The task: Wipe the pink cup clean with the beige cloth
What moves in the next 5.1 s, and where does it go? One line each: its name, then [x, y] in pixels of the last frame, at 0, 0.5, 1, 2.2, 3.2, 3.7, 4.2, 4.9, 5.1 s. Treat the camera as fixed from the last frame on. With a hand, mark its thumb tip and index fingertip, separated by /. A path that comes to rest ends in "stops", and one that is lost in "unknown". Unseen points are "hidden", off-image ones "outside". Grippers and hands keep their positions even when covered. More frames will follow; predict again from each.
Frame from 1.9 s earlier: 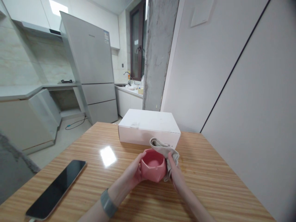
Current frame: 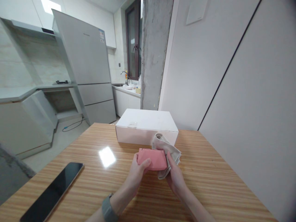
left hand: [150, 158]/[146, 153] [143, 151]/[141, 146] [151, 158]/[147, 148] [150, 158]/[142, 144] [145, 151]/[149, 147] [147, 153]/[140, 145] [148, 155]/[153, 150] [146, 154]/[150, 150] [149, 158]/[152, 149]
right hand: [167, 149]/[158, 149] [166, 150]/[160, 149] [171, 148]/[162, 149] [167, 150]/[160, 148] [170, 149]/[161, 146] [165, 153]/[160, 150] [169, 149]/[163, 145] [166, 153]/[163, 149] [169, 153]/[165, 151]

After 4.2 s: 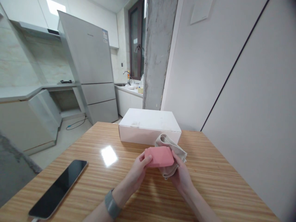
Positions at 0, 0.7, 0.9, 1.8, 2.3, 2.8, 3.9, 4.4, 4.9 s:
beige cloth: [173, 151] [170, 152] [171, 151] [176, 151] [172, 156] [177, 155] hidden [175, 156] [173, 157]
left hand: [151, 155]/[155, 149] [149, 153]/[153, 149] [152, 157]/[155, 149] [154, 155]/[152, 149] [152, 155]/[147, 151] [152, 153]/[151, 147] [151, 152]/[150, 145] [153, 155]/[148, 150] [154, 158]/[146, 149]
right hand: [172, 149]/[166, 145] [169, 153]/[166, 149] [171, 153]/[168, 151] [175, 150]/[170, 147] [172, 152]/[169, 149] [176, 151]/[172, 148] unknown

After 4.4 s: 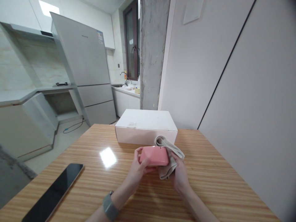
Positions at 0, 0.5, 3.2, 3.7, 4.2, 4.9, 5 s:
pink faceted cup: [154, 156] [153, 158] [156, 161] [152, 160] [158, 166] [158, 171] [159, 173]
beige cloth: [172, 155] [170, 156] hidden [166, 159] [171, 158] [172, 154] [171, 152]
left hand: [149, 155]/[145, 150] [151, 158]/[143, 149] [149, 156]/[150, 151] [148, 154]/[149, 155] [147, 157]/[154, 156] [148, 156]/[160, 162] [149, 159]/[162, 166]

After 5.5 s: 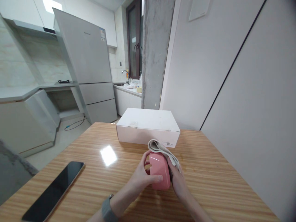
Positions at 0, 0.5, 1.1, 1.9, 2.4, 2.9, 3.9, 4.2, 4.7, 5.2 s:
pink faceted cup: [159, 171] [159, 167] [156, 165] [154, 162] [154, 158] [150, 157] [152, 160] [154, 158] [151, 158] [150, 155]
beige cloth: [166, 153] [168, 153] [167, 157] [166, 157] [169, 158] [164, 160] [165, 161] [169, 159] [165, 161] [164, 160]
left hand: [162, 177]/[153, 151] [162, 175]/[151, 151] [154, 160]/[146, 149] [155, 160]/[147, 148] [161, 169]/[146, 149] [149, 154]/[141, 145] [151, 157]/[144, 146] [160, 172]/[143, 142] [155, 162]/[143, 147] [156, 168]/[142, 144]

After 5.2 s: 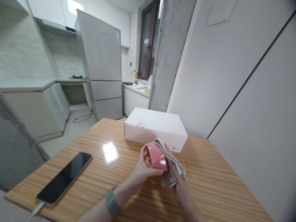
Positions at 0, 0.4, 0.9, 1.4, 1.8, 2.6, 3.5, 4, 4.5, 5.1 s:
pink faceted cup: [157, 157] [154, 158] [155, 156] [153, 158] [151, 157] [151, 156] [155, 158] [153, 157] [149, 155] [157, 160]
beige cloth: [171, 163] [167, 166] [168, 163] [165, 164] [161, 166] [160, 165] [166, 163] [166, 165] [164, 166] [172, 160]
left hand: [162, 170]/[148, 144] [155, 157]/[154, 149] [160, 167]/[153, 144] [152, 154]/[154, 148] [149, 150]/[156, 145] [146, 147]/[157, 147] [154, 154]/[157, 148] [152, 153]/[158, 145] [145, 147]/[155, 145] [155, 159]/[152, 145]
right hand: [172, 165]/[166, 154] [170, 176]/[161, 157] [170, 171]/[163, 155] [166, 178]/[160, 158] [165, 186]/[156, 163] [165, 187]/[153, 164] [168, 179]/[159, 159] [170, 185]/[158, 163] [170, 188]/[159, 165] [177, 156]/[166, 152]

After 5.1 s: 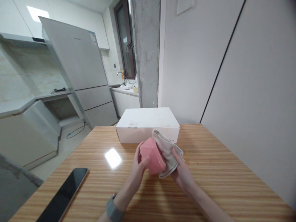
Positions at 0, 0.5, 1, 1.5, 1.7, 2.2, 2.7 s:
beige cloth: [168, 152] [166, 155] [168, 155] [168, 155] [166, 157] [182, 171] [214, 205]
left hand: [150, 156]/[147, 143] [150, 153]/[149, 146] [151, 153]/[148, 147] [158, 160]/[146, 144] [152, 153]/[146, 147] [144, 148]/[146, 148] [147, 149]/[154, 150]
right hand: [172, 147]/[161, 146] [167, 154]/[158, 151] [171, 148]/[162, 148] [167, 152]/[157, 151] [167, 156]/[159, 152] [189, 155]/[180, 159] [214, 187]/[209, 180]

